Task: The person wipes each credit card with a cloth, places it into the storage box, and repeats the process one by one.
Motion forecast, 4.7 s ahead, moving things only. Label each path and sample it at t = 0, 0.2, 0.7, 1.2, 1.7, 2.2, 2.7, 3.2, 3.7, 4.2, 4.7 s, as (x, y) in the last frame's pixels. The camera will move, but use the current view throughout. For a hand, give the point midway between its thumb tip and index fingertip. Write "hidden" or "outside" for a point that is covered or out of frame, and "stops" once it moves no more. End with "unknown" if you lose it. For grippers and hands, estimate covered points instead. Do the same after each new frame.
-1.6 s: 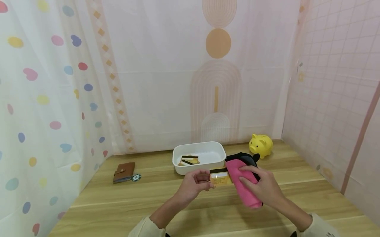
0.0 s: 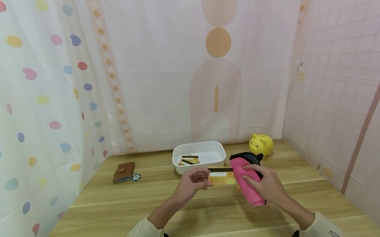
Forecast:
pink and black cloth: (248, 177) (248, 177) (247, 179) (246, 180) (248, 179) (247, 178) (241, 181) (233, 182) (228, 183) (227, 183) (229, 181)
gold credit card: (222, 176) (223, 176) (223, 175) (218, 174) (213, 165) (217, 170) (217, 173) (213, 175) (213, 176) stops
right hand: (233, 172) (233, 172) (232, 173) (231, 174) (233, 173) (232, 173) (227, 176) (219, 178) (214, 180) (213, 180) (216, 178)

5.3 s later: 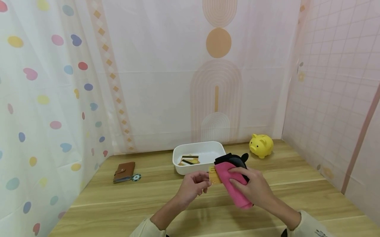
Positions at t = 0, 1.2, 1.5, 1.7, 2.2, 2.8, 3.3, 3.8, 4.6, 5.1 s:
pink and black cloth: (233, 180) (243, 179) (243, 180) (244, 181) (248, 182) (263, 184) (268, 186) stops
gold credit card: (214, 175) (211, 165) (200, 159) (195, 157) (191, 160) stops
left hand: (202, 180) (192, 168) (185, 163) (181, 160) (183, 161) (211, 179) (226, 187) (230, 186) (229, 188) (228, 189)
right hand: (220, 176) (228, 173) (229, 175) (229, 176) (233, 176) (247, 178) (253, 179) stops

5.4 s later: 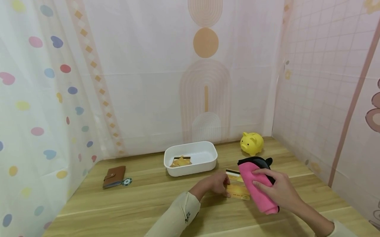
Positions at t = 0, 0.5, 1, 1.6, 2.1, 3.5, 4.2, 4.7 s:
pink and black cloth: (258, 184) (258, 183) (255, 183) (244, 184) (238, 185) (235, 185) (238, 182) (240, 180)
gold credit card: (238, 192) (238, 194) (234, 192) (225, 184) (221, 184) (217, 183) stops
left hand: (220, 189) (220, 190) (218, 187) (211, 183) (212, 183) (211, 182) (207, 181) (203, 180)
right hand: (242, 177) (242, 178) (239, 178) (229, 177) (224, 178) (221, 181) (225, 178) (226, 176)

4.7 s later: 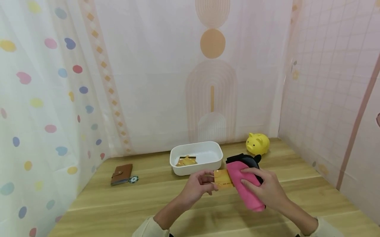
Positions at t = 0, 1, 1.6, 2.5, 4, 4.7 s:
pink and black cloth: (245, 180) (248, 179) (251, 178) (249, 179) (248, 178) (237, 180)
gold credit card: (224, 179) (223, 175) (223, 175) (225, 176) (219, 171) (216, 174)
right hand: (231, 176) (234, 174) (236, 172) (235, 173) (233, 172) (223, 176)

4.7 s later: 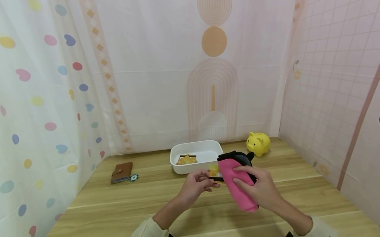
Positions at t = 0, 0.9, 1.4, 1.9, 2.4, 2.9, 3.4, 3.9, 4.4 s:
pink and black cloth: (237, 180) (229, 181) (229, 180) (233, 177) (235, 175) (240, 175) (247, 178) stops
gold credit card: (216, 173) (214, 180) (213, 178) (214, 173) (215, 171) (215, 167) (205, 158) (195, 156) (188, 159)
left hand: (204, 178) (206, 180) (204, 181) (201, 177) (200, 176) (198, 171) (188, 163) (180, 158) (185, 161)
right hand: (224, 175) (215, 177) (216, 176) (219, 172) (221, 171) (226, 170) (232, 172) stops

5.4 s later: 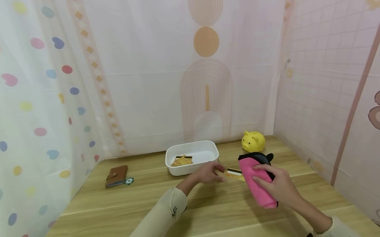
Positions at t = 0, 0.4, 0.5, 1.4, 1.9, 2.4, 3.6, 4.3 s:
pink and black cloth: (258, 178) (259, 178) (259, 178) (261, 178) (260, 178) (259, 179) (245, 180) (244, 178)
gold credit card: (236, 174) (236, 174) (236, 174) (238, 175) (238, 179) (239, 181) (229, 180) (228, 176)
right hand: (242, 173) (243, 172) (243, 172) (245, 172) (245, 172) (243, 173) (231, 175) (231, 173)

